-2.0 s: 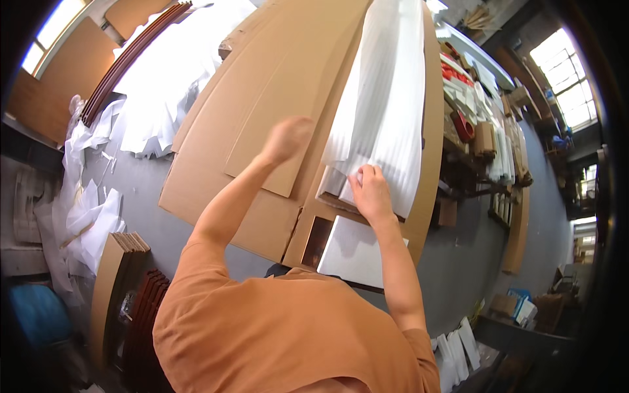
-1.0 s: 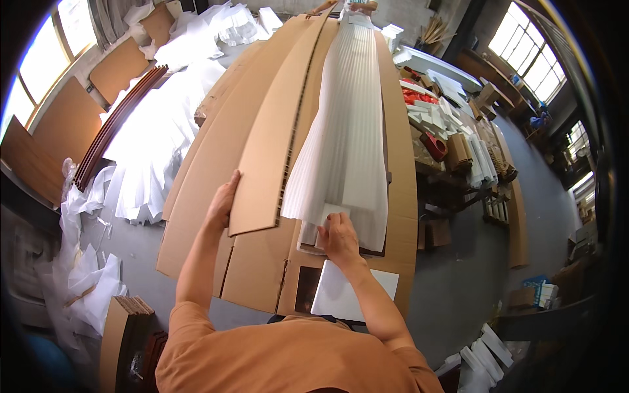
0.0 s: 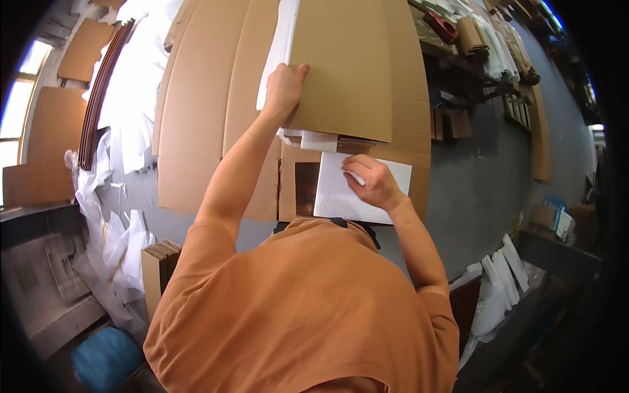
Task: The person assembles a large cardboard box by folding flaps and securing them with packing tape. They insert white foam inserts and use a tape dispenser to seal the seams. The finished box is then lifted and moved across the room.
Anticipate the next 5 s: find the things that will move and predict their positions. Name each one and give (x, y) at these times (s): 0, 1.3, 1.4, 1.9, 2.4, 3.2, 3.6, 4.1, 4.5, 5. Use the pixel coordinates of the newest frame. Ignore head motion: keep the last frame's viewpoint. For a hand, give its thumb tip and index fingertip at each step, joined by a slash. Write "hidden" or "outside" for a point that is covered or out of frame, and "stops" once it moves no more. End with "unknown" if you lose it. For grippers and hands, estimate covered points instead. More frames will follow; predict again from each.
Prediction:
long flat cardboard panel: (344, 54) (341, 8) stops
white rectangular foam block: (360, 189) (367, 147) (364, 144) (297, 165) stops
cardboard corner protector: hidden hidden hidden (481, 37) (478, 33) (332, 63) stops
left hand: (307, 65)/(289, 77) (310, 158)/(325, 105) (303, 164)/(320, 109) (267, 179)/(283, 135) (265, 172)/(285, 141) (327, 145)/(340, 99) (339, 199)/(340, 171) (331, 188)/(324, 164) (331, 157)/(333, 153) (313, 142)/(312, 140)
right hand: (348, 176)/(347, 169) (334, 154)/(331, 142) (361, 144)/(360, 127) (467, 49)/(481, 49) (472, 41)/(482, 46) (360, 147)/(343, 99) (354, 144)/(342, 103) stops

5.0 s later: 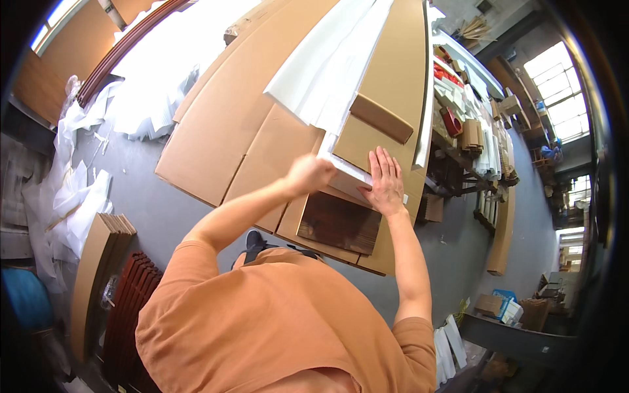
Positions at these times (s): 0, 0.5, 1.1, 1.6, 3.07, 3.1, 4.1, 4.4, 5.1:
small dark brown wooden board: (340, 222) (340, 222) (340, 222) (340, 222) (340, 222) (340, 222) (344, 199) (330, 174) (357, 172)
long white foam strip: (310, 54) (305, 58) (317, 50) (352, 71) (333, 83) stops
left hand: (331, 173)/(329, 172) (275, 104)/(247, 92) (280, 98)/(267, 82) (320, 137)/(317, 120) (304, 154)/(303, 154) (304, 161)/(301, 161) (319, 208)/(319, 199) (322, 186)/(319, 175) (320, 127)/(316, 124)
right hand: (364, 187)/(373, 151) (360, 189)/(370, 153) (358, 190)/(369, 155) (359, 188)/(369, 152) (336, 170)/(318, 147) (336, 169)/(319, 146) (333, 172)/(320, 148) (320, 181)/(321, 148) (318, 193)/(319, 149)

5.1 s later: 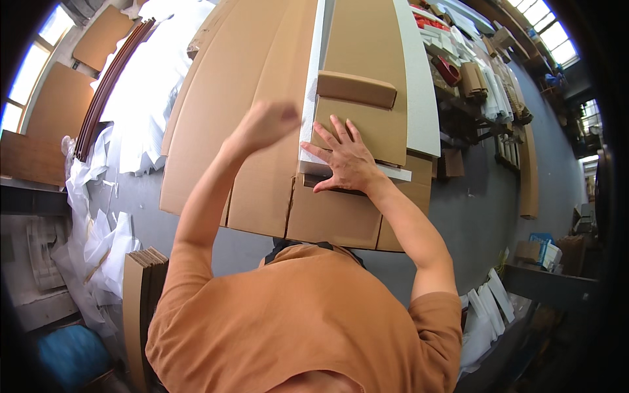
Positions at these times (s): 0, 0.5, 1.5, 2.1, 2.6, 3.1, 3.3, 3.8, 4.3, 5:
white rectangular foam block: (383, 171) (383, 171) (383, 171) (351, 165) (358, 167) (358, 166) (370, 169) stops
small dark brown wooden board: (329, 183) (329, 183) (329, 183) (327, 181) (378, 187) (385, 184) stops
cardboard corner protector: (357, 88) (359, 71) (317, 162) (313, 161) (311, 165) (312, 164) (307, 164) (308, 163) (301, 165) (301, 165)
left hand: (298, 122)/(294, 120) (350, 87)/(343, 66) (316, 173)/(302, 142) (317, 172)/(304, 142) (295, 166)/(298, 144) (315, 178)/(308, 144) (313, 176)/(304, 143) (310, 176)/(306, 144) (181, 174)/(167, 168) (189, 165)/(172, 169)
right hand: (317, 190)/(304, 145) (317, 188)/(306, 142) (324, 187)/(309, 142) (346, 193)/(341, 171) (337, 173)/(338, 170) (337, 179)/(327, 169) (314, 178)/(306, 129) (317, 171)/(304, 135) (308, 171)/(299, 137) (313, 173)/(305, 139)

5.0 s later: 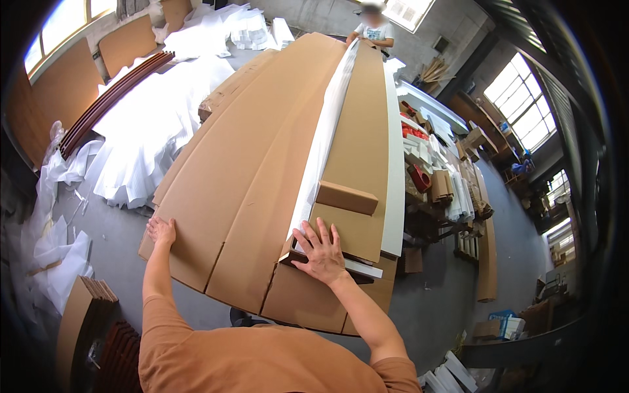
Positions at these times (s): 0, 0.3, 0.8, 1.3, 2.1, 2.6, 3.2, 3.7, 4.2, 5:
cardboard corner protector: (289, 254) (289, 254) (289, 254) (289, 254) (289, 254) (289, 254) (288, 254) (282, 270) (284, 273) (276, 260)
cardboard corner protector: (347, 197) (347, 197) (347, 197) (347, 197) (347, 197) (347, 197) (347, 197) (347, 197) (347, 197) (312, 283)
large unfolded cardboard box: (275, 147) (275, 147) (269, 149) (266, 151) (264, 161) (289, 164) (293, 167) (280, 171) (255, 190) (252, 196)
thin white foam wrap sheet: (334, 108) (334, 108) (334, 108) (334, 108) (334, 108) (334, 108) (334, 108) (334, 108) (325, 125) (365, 132)
left hand: (172, 220)/(154, 218) (173, 215)/(156, 214) (157, 203)/(149, 213) (154, 202)/(149, 213) (149, 173)/(137, 184) (248, 193)/(233, 201) (296, 215)/(302, 223) (279, 245)/(299, 251) (300, 274)/(303, 262) (271, 240)/(290, 243)
right hand: (296, 262)/(296, 231) (297, 262)/(297, 231) (297, 262)/(296, 231) (298, 263)/(298, 231) (295, 260)/(296, 227) (294, 259)/(295, 227) (291, 257)/(299, 230) (324, 168)/(319, 158) (313, 155)/(315, 137) (311, 299)/(313, 272)

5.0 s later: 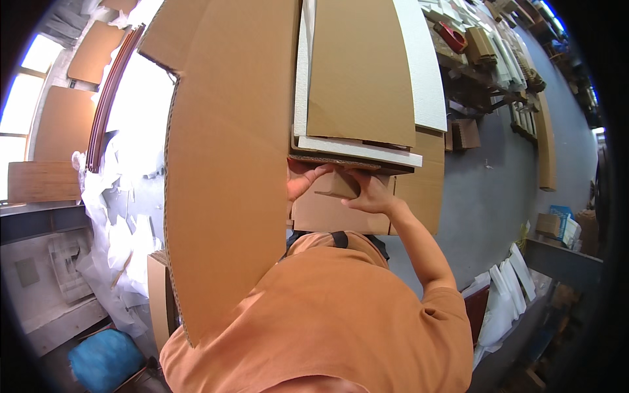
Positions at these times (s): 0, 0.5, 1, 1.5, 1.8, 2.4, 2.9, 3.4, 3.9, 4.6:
cardboard corner protector: (305, 162) (300, 151) (270, 154) (279, 159) (289, 158) (276, 157) (273, 162) (273, 160) stops
cardboard corner protector: (339, 184) (342, 184) (438, 139) (442, 115) (439, 146) (419, 165) (422, 164) (415, 159) (399, 164) (395, 168)
long white foam strip: (423, 64) (423, 64) (423, 64) (422, 71) (431, 71) (422, 86) (429, 88) (428, 89) (425, 46) (425, 46)
large unfolded cardboard box: (241, 108) (233, 91) (227, 43) (213, 89) (220, 103) (221, 70) (222, 63) (220, 59) (221, 62) (235, 47)
left hand: (283, 145)/(308, 141) (292, 142)/(319, 141) (266, 136)/(299, 142) (277, 142)/(302, 143) (280, 138)/(310, 139) (272, 139)/(300, 144) (272, 139)/(300, 141) (272, 139)/(302, 143) (270, 138)/(298, 141) (232, 133)/(233, 127)
right hand: (345, 201)/(341, 168) (353, 197)/(345, 175) (434, 127)/(434, 124) (436, 113)/(434, 108) (437, 153)/(440, 135) (407, 176)/(408, 149) (405, 176)/(408, 150) (405, 174)/(403, 150) (390, 171)/(391, 140) (383, 174)/(388, 137)

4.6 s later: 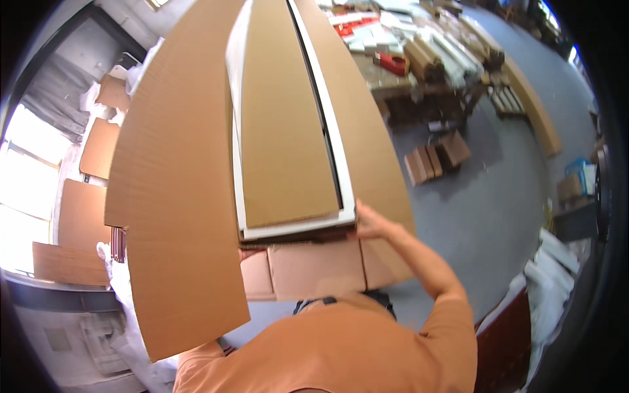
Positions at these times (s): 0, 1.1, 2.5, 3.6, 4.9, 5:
large unfolded cardboard box: (187, 167) (210, 185) (294, 147) hidden (276, 71) (275, 73)
left hand: (200, 236)/(206, 229) (162, 296)/(156, 298) (362, 201)/(306, 175) unknown
right hand: (347, 235)/(344, 198) (352, 233)/(343, 207) (340, 234)/(325, 220) (320, 60)/(311, 83) (329, 73)/(319, 87) (330, 61)/(322, 71)

